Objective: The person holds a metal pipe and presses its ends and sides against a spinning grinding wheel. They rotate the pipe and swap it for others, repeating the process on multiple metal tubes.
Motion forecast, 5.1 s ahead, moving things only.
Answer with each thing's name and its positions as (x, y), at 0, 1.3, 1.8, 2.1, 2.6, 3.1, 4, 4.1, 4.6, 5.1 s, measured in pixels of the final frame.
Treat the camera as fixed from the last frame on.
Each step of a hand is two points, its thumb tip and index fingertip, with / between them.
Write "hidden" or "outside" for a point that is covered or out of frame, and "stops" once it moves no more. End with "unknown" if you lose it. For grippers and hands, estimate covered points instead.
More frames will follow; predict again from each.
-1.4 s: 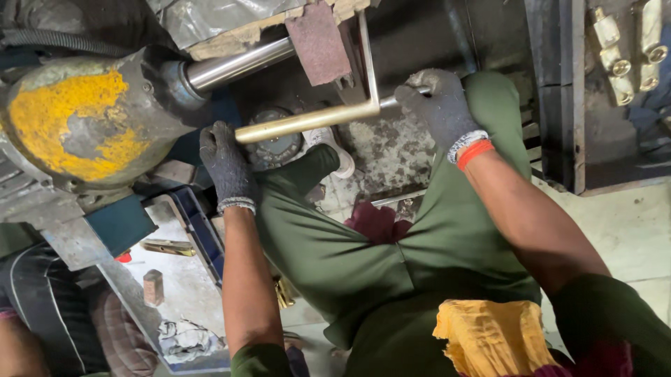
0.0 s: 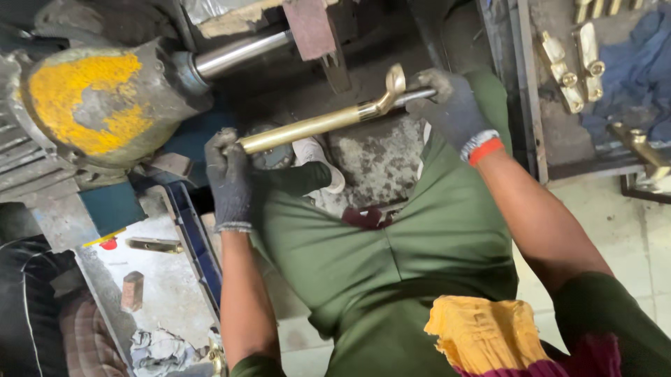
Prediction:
brass pipe with angled arm: (312, 126) (322, 118) (315, 109) (324, 107) (324, 108) (314, 107) (331, 115) (341, 134) (356, 181) (378, 148)
left hand: (235, 140)/(231, 131) (234, 134)/(239, 138) (242, 120)/(247, 119) (243, 113)/(254, 123) (244, 101)/(254, 118) (244, 123)/(245, 119) (252, 116)/(261, 131) (255, 150)/(262, 153) (263, 199)/(253, 185) (280, 150)/(296, 150)
right hand: (410, 105)/(408, 88) (419, 83)/(417, 86) (407, 80)/(403, 74) (410, 74)/(408, 78) (412, 73)/(417, 85) (410, 83)/(408, 70) (424, 78)/(432, 92) (451, 100)/(450, 105) (473, 168)/(474, 155) (509, 128)/(514, 128)

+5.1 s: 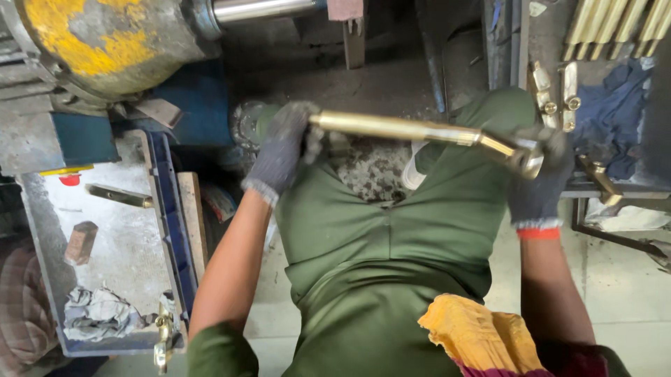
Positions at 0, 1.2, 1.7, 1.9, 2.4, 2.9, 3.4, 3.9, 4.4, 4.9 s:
brass pipe with angled arm: (398, 129) (421, 82) (429, 85) (412, 87) (431, 93) (453, 93) (420, 97) (382, 92) (378, 88) (427, 87)
left hand: (302, 108)/(316, 113) (338, 92)/(340, 76) (334, 81)/(336, 83) (329, 94)/(330, 83) (348, 88)/(350, 88) (356, 88)/(362, 94) (342, 104)/(341, 96) (307, 84)/(316, 91) (298, 80)/(308, 82) (339, 78)/(346, 78)
right hand: (524, 137)/(529, 137) (514, 78)/(520, 72) (520, 83)/(521, 85) (503, 78)/(504, 79) (528, 87)/(526, 95) (542, 93)/(541, 105) (505, 88)/(511, 95) (469, 77)/(478, 82) (464, 74)/(468, 79) (522, 85)/(531, 86)

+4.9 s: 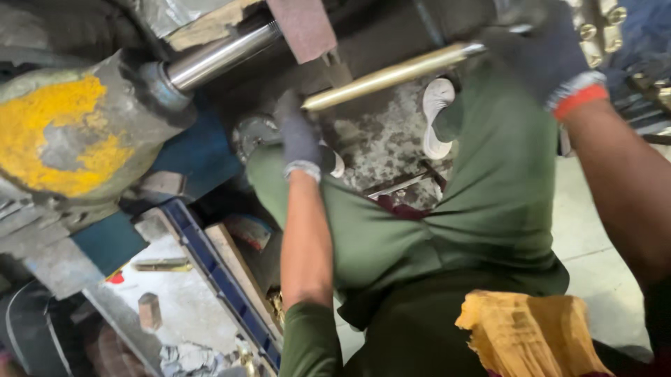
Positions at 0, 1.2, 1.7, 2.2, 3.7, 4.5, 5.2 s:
brass pipe with angled arm: (385, 79) (399, 74) (374, 89) (316, 111) (397, 77) (378, 77) (320, 190)
left hand: (293, 102)/(300, 97) (300, 102)/(307, 99) (284, 114)/(291, 108) (243, 129)/(255, 136) (300, 92)/(310, 103) (291, 99)/(300, 111) (232, 248)/(221, 230)
right hand: (488, 39)/(499, 35) (502, 37)/(499, 43) (462, 44)/(467, 48) (404, 63)/(409, 61) (497, 46)/(500, 48) (482, 48)/(484, 43) (434, 130)/(439, 116)

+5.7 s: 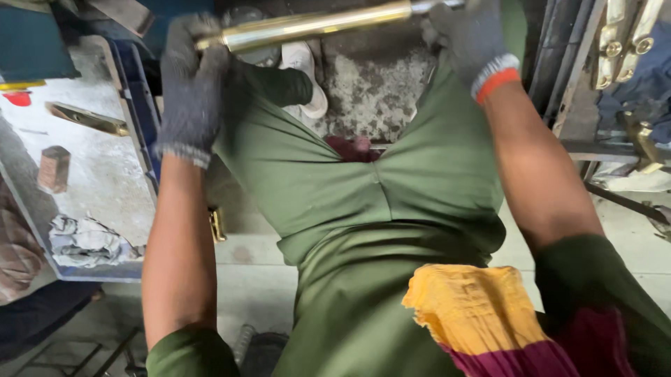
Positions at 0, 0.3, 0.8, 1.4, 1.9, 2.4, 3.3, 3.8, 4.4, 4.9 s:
brass pipe with angled arm: (317, 24) (313, 18) (307, 8) (303, 2) (319, 3) (309, 4) (304, 7) (325, 3) (307, 28) (367, 105)
left hand: (222, 45)/(214, 38) (203, 3)/(203, 13) (195, 17)/(197, 21) (218, 37)/(207, 19) outside/(206, 2) outside/(210, 5) outside/(201, 3) outside/(218, 4) (224, 8)/(213, 15) (206, 72)/(221, 73)

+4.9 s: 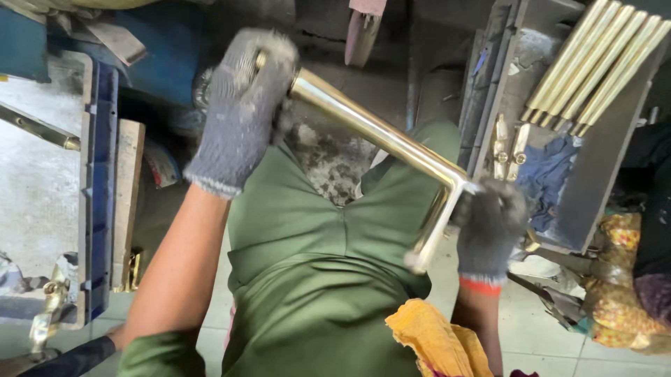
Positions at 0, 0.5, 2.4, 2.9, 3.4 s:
brass pipe with angled arm: (377, 131) (432, 135) (520, 112) (482, 101) (464, 108)
left hand: (283, 59)/(287, 66) (408, 8)/(408, 25) unknown
right hand: (485, 187)/(479, 188) (425, 334)/(409, 289) (454, 291)/(450, 282) (444, 293)/(466, 280) (464, 301)/(470, 270)

